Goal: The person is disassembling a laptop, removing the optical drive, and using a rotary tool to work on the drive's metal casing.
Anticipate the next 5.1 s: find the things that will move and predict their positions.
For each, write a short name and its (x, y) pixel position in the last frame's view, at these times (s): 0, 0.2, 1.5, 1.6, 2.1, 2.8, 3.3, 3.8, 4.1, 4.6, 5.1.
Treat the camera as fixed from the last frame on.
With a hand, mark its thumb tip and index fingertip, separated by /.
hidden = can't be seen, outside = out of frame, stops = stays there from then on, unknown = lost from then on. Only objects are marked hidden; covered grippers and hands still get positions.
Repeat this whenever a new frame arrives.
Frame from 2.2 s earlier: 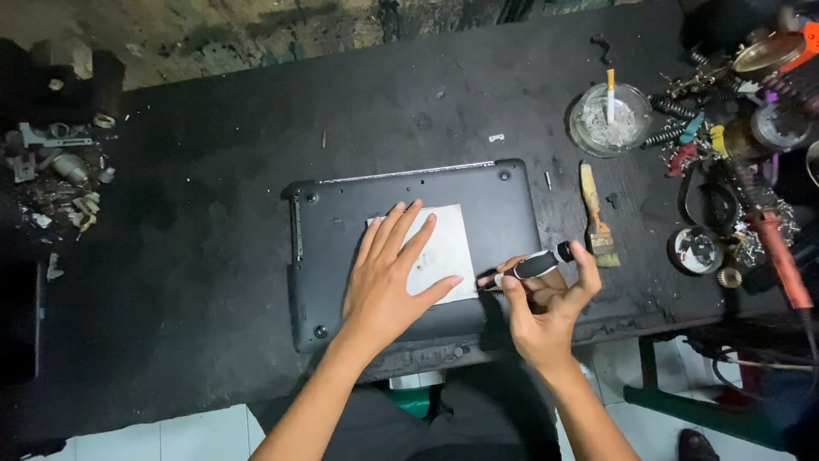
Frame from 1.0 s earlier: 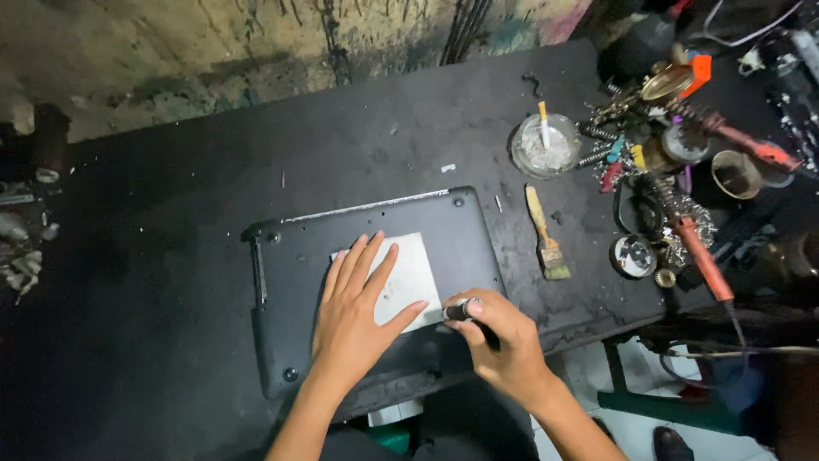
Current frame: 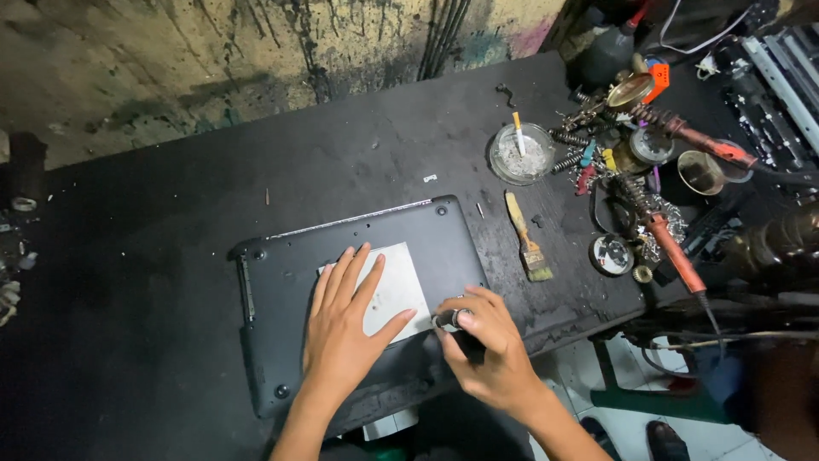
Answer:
black and white screwdriver: (450, 319) (453, 318) (453, 324) (454, 320) (452, 321) (459, 314) (542, 297) (547, 297) (496, 280) (490, 284) (493, 287)
left hand: (411, 313)/(384, 256) (411, 313)/(384, 255) (409, 312)/(382, 255) (410, 313)/(383, 256) (409, 313)/(383, 258) (407, 312)/(381, 258) (406, 325)/(402, 312) (463, 317)/(457, 315) (393, 195)/(399, 193) (394, 178)/(400, 165) (389, 324)/(359, 258)
right hand: (445, 333)/(457, 314) (443, 330)/(463, 313) (434, 333)/(463, 320) (447, 329)/(462, 316) (448, 334)/(463, 320) (448, 329)/(477, 304) (512, 314)/(596, 281) (518, 313)/(598, 282) (471, 297)/(535, 265) (464, 303)/(524, 273) (466, 305)/(530, 273)

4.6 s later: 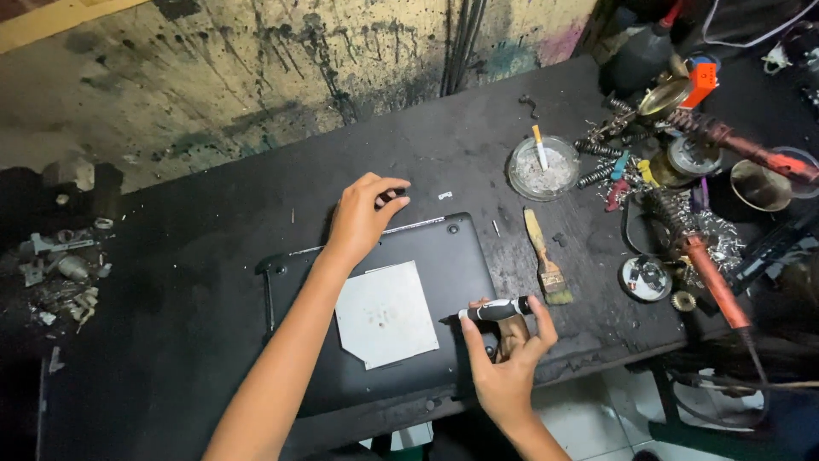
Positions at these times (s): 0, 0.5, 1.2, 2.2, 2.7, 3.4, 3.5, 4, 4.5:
black and white screwdriver: (493, 310) (496, 313) (483, 333) (468, 324) (458, 307) (452, 319) (448, 317) (451, 312) (476, 310)
slim optical drive body: (385, 315) (387, 316) (373, 345) (383, 371) (393, 368) (400, 336) (398, 334) (396, 327) (334, 347)
silver metal drive cover plate: (385, 315) (385, 318) (371, 347) (383, 371) (395, 366) (407, 329) (405, 328) (407, 311) (415, 325)
left hand: (404, 200)/(411, 186) (391, 344)/(366, 278) (344, 364)/(330, 334) (318, 389)/(390, 335) (362, 392)/(397, 317) (392, 393)/(397, 309) (387, 390)/(396, 307) (409, 370)/(379, 294) (358, 429)/(311, 336)
right hand: (467, 327)/(527, 300) (467, 330)/(533, 300) (476, 361)/(462, 338) (422, 365)/(436, 335) (408, 373)/(434, 294) (414, 380)/(417, 317) (416, 375)/(415, 317) (428, 365)/(429, 341) (460, 351)/(468, 387)

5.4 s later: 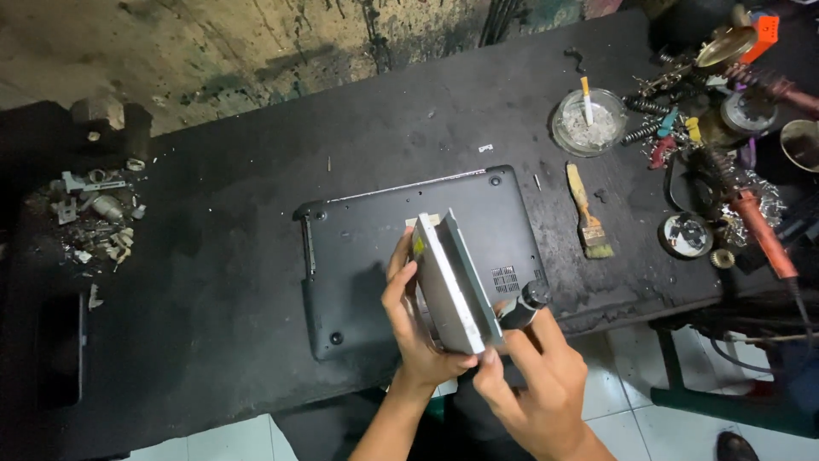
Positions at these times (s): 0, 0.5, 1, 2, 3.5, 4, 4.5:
black and white screwdriver: (520, 310) (539, 291) (536, 224) (686, 248) (601, 266) (517, 246) (478, 210)
slim optical drive body: (444, 288) (437, 277) (508, 296) (379, 291) (431, 265) (429, 255) (429, 255)
silver metal drive cover plate: (471, 278) (473, 261) (478, 217) (624, 230) (591, 222) stops
left hand: (478, 361)/(415, 264) (478, 339)/(412, 254) (538, 383)/(487, 268) (317, 304)/(340, 272) (415, 315)/(377, 278) unknown
right hand: (493, 345)/(494, 349) (500, 319)/(505, 330) (524, 285)/(502, 268) (660, 265)/(649, 273) (581, 284)/(615, 248) (487, 267)/(561, 217) (465, 228)/(512, 182)

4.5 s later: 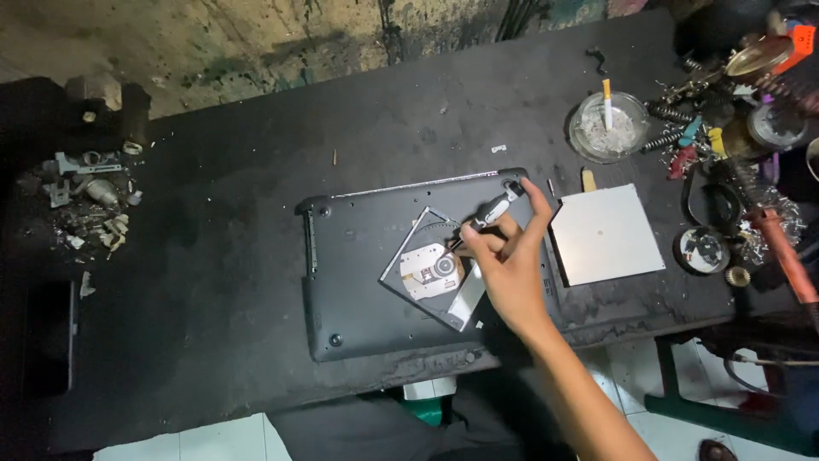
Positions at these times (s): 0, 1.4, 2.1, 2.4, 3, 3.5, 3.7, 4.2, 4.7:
left hand: (508, 457)/(518, 443) (448, 267)/(434, 225) (446, 266)/(447, 251) stops

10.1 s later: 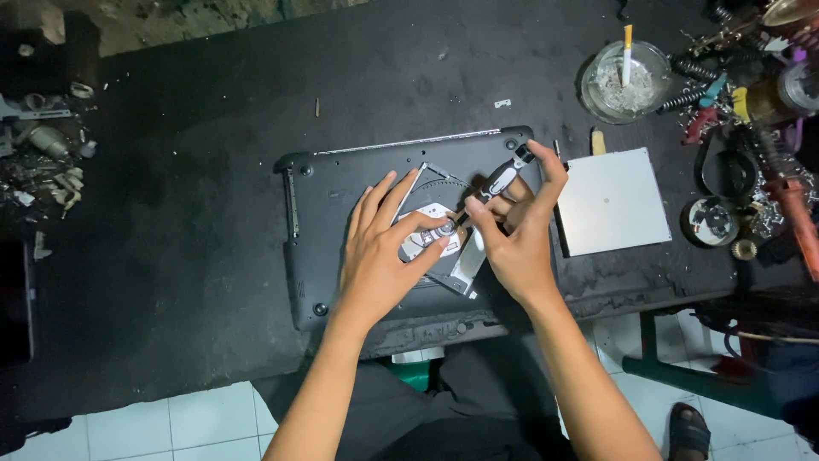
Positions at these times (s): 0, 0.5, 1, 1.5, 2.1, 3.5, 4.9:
black and white screwdriver: (499, 181) (501, 179) (504, 180) (501, 180) (504, 186) (494, 187) (522, 175)
left hand: (448, 242)/(446, 225) (447, 241)/(445, 225) (447, 242)/(445, 226) (447, 243)/(445, 227) (447, 242)/(444, 227) (449, 241)/(440, 232) (456, 278)/(443, 212)
right hand: (473, 198)/(532, 143) (473, 199)/(535, 144) (476, 200)/(535, 149) (473, 199)/(534, 147) (478, 201)/(542, 153) (475, 206)/(536, 162) (494, 188)/(567, 147)

